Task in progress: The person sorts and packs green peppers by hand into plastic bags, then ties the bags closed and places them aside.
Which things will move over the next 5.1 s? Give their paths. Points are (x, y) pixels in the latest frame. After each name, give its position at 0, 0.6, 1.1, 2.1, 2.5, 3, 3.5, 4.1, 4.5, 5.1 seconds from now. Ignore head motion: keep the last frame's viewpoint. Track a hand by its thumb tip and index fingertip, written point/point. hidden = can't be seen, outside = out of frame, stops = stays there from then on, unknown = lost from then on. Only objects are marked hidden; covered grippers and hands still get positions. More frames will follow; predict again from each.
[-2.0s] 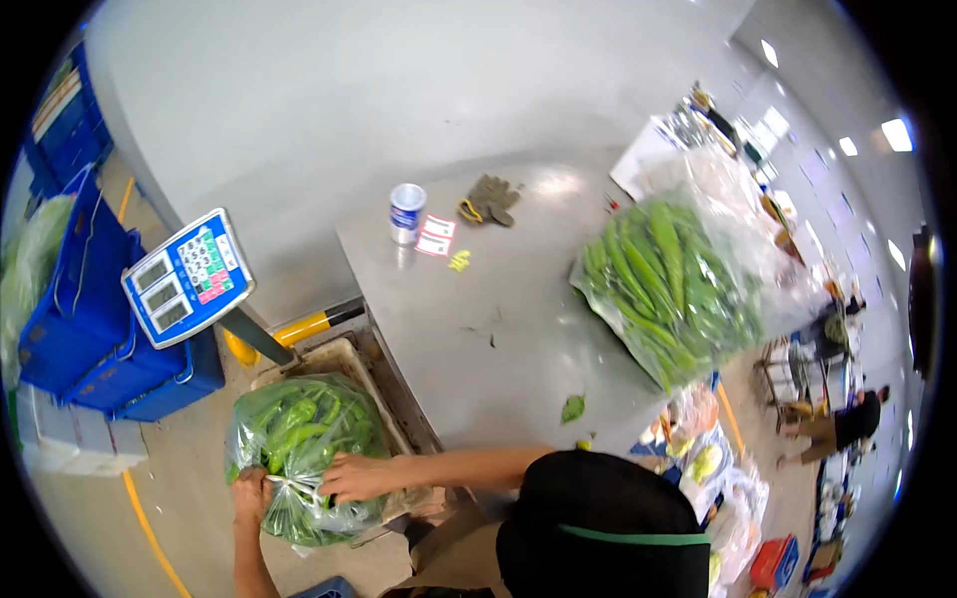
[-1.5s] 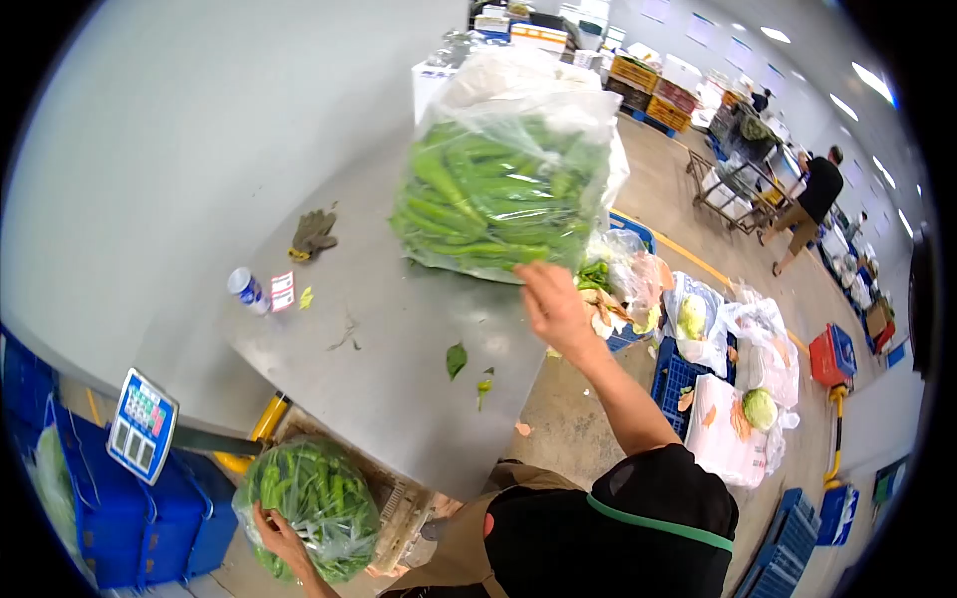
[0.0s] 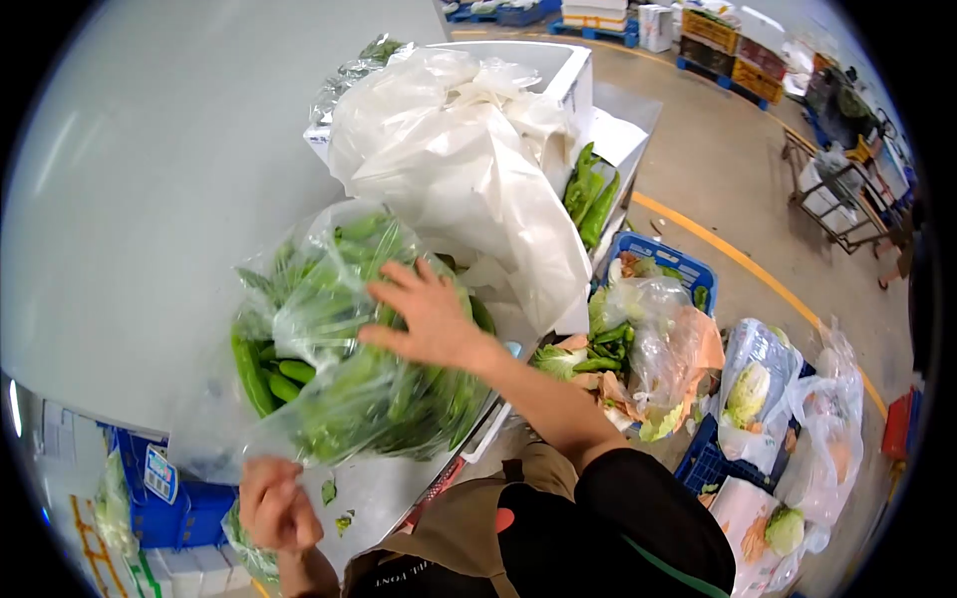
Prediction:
large open bag of green peppers: (356, 341) (362, 320) (363, 330) stops
white label backing strip: hidden hidden (533, 347) (435, 500) (361, 592) outside outside outside outside outside
red and white label sticker: hidden hidden hidden (447, 490) (379, 592) outside (225, 513) (244, 514) stops
left hand: (293, 481)/(286, 467) (431, 309)/(416, 268) (522, 332)/(540, 332) (473, 520)/(472, 516) (397, 597)/(394, 594) outside outside outside outside outside
right hand: (369, 337)/(378, 285) (482, 290)/(466, 274) (579, 424)/(564, 412) (458, 535)/(448, 535) outside outside (221, 520)/(222, 517) (209, 500)/(203, 491) (206, 494)/(205, 484) outside

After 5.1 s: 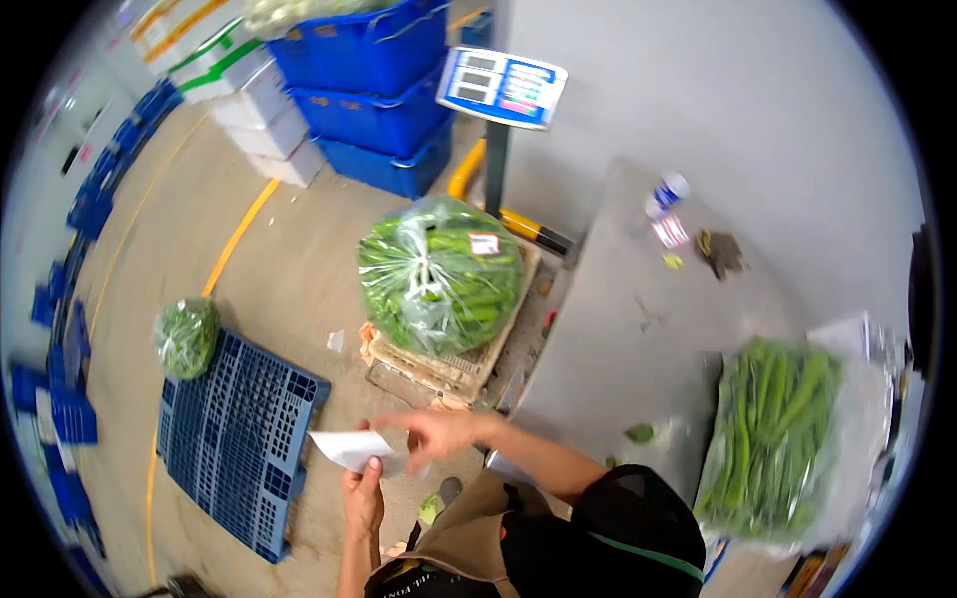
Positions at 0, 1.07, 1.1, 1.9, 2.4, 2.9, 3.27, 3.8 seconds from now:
tied bag of green peppers: (440, 277) (440, 277) (440, 277) (440, 277) (428, 278) (444, 271) (439, 271) (405, 277)
white label backing strip: (356, 450) outside outside hidden hidden hidden hidden hidden
red and white label sticker: (484, 244) (484, 244) (484, 244) (484, 244) (481, 243) (495, 242) (504, 241) hidden
left hand: (379, 461)/(368, 436) (522, 574)/(523, 569) (526, 577)/(526, 572) (482, 582)/(483, 576) (305, 539)/(309, 532) (271, 494)/(276, 491) (244, 415)/(249, 412) (248, 434)/(253, 433)
right hand: (407, 444)/(388, 419) outside outside (561, 573)/(562, 562) (411, 347)/(417, 316) (420, 272)/(409, 254) (415, 268)/(407, 258) (361, 281)/(356, 275)

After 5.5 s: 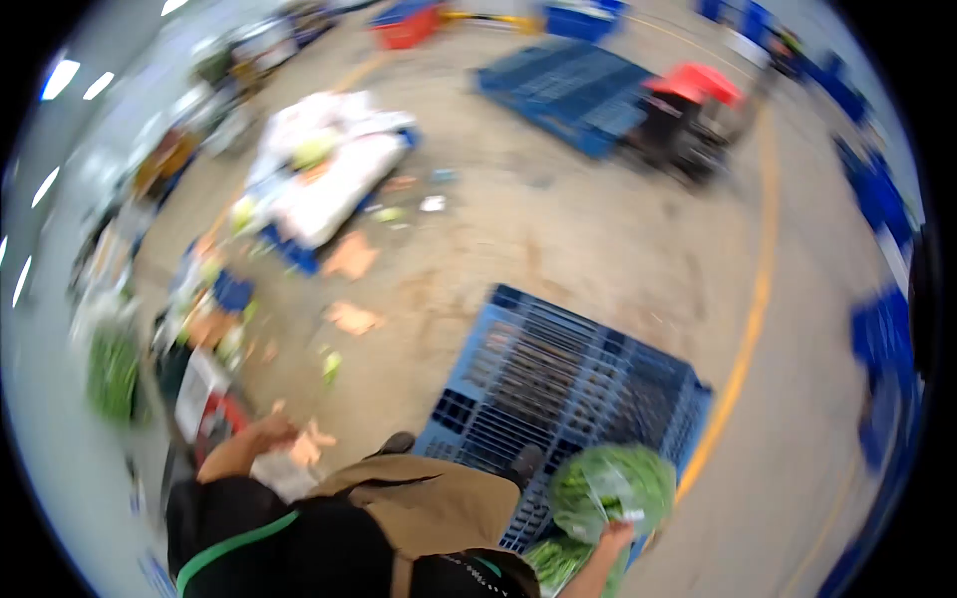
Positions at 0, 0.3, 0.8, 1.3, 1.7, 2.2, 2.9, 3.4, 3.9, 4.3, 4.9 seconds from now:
tied bag of green peppers: (610, 492) (597, 485) hidden hidden hidden hidden hidden (331, 513) stops
large open bag of green peppers: (112, 366) (112, 366) (112, 366) (112, 366) (112, 366) (112, 366) (112, 372) (118, 375) (108, 378) (105, 385) (115, 401)
left hand: (296, 431)/(294, 436) (306, 447)/(311, 448) (244, 418)/(249, 417) (222, 440)/(226, 438) (174, 391)/(177, 390) (118, 397)/(124, 402) (110, 395)/(116, 401) (122, 399)/(123, 395) (124, 387)/(124, 382) (122, 382)/(122, 376) (121, 370)/(121, 364)
right hand: (628, 518)/(624, 519) (637, 493)/(634, 494) (445, 409)/(453, 402) (298, 337)/(305, 337) (203, 297)/(205, 298) (125, 312)/(128, 314) (114, 339)/(116, 343) (113, 341)/(115, 343) (113, 362)/(115, 363) (80, 369)/(81, 371) (86, 390)/(85, 396)

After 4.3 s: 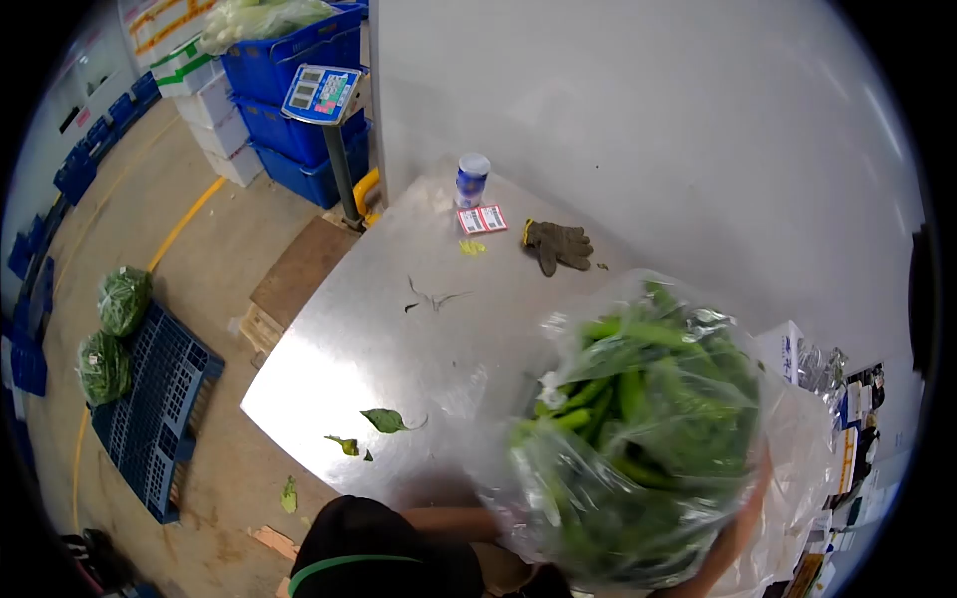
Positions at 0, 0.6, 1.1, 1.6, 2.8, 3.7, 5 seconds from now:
large open bag of green peppers: (640, 434) (579, 411) (592, 418) (602, 419) stops
left hand: (573, 467)/(585, 476) (570, 503)/(581, 511) (559, 532)/(566, 542) (536, 579)/(535, 585) outside/(547, 593) (553, 581)/(563, 574) (462, 580)/(465, 567)
right hand: (733, 458)/(740, 440) (669, 416)/(684, 381) (670, 518)/(694, 494) outside outside outside outside

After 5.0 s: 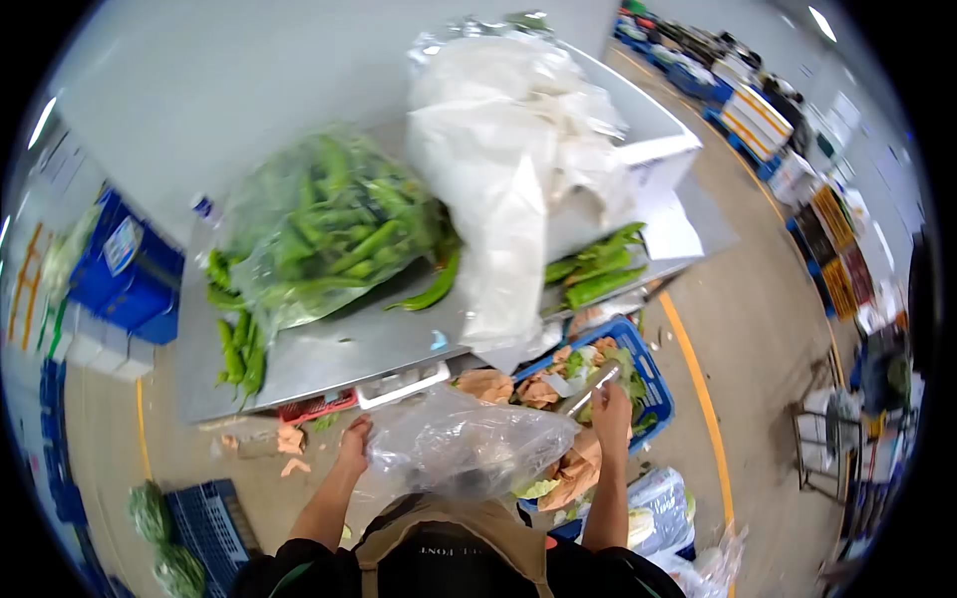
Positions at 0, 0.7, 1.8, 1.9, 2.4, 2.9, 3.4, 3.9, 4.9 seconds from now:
clear plastic bag: (464, 444) (403, 459) (331, 442) (324, 436) (313, 461) (185, 529) (145, 556) (80, 505) (69, 422)
left hand: (370, 423)/(370, 412) (327, 480)/(329, 467) (297, 383)/(301, 361) (319, 409)/(308, 381) (303, 481)/(268, 454) (172, 518)/(183, 518) (115, 559)/(118, 554) (93, 516)/(89, 503) (65, 441)/(64, 425)
right hand: (589, 397)/(598, 388) (486, 396)/(485, 386) (349, 400)/(345, 369) (358, 380)/(350, 370) (289, 380)/(288, 383) (186, 464)/(172, 456) (223, 527)/(213, 524) (142, 529)/(139, 531) (115, 424)/(110, 423)

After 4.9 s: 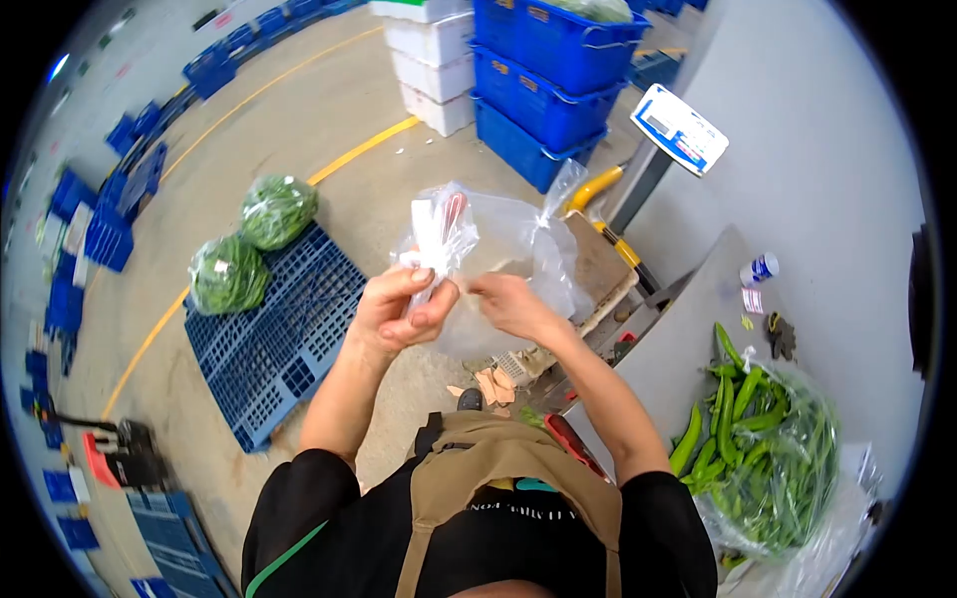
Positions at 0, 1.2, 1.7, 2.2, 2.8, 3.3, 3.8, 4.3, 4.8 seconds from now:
clear plastic bag: (490, 269) (658, 282) (646, 273) (633, 265) (628, 254) (622, 252) (628, 257) (636, 264) (632, 256)
handful of green peppers: hidden (752, 379) (765, 390) (792, 395) (594, 299) (626, 231) (629, 234) (642, 244) (631, 238)
handful of green peppers: (727, 353) (727, 353) (727, 353) (727, 353) (727, 353) (727, 353) (727, 353) (723, 351) (729, 320)
left hand: (412, 268)/(450, 232) (631, 279)/(633, 256) (619, 268)/(618, 255) (608, 261)/(605, 250) (591, 299)/(599, 276) (584, 246)/(582, 242) (594, 233)/(592, 225) (601, 242)/(600, 239) (600, 239)/(599, 229)
right hand: (496, 302)/(484, 281) (717, 397)/(759, 385) (750, 399)/(775, 389) (783, 414)/(798, 393) (613, 261)/(600, 263) (631, 277)/(624, 275) (739, 383)/(749, 347) (735, 375)/(742, 342) (737, 335)/(743, 296)

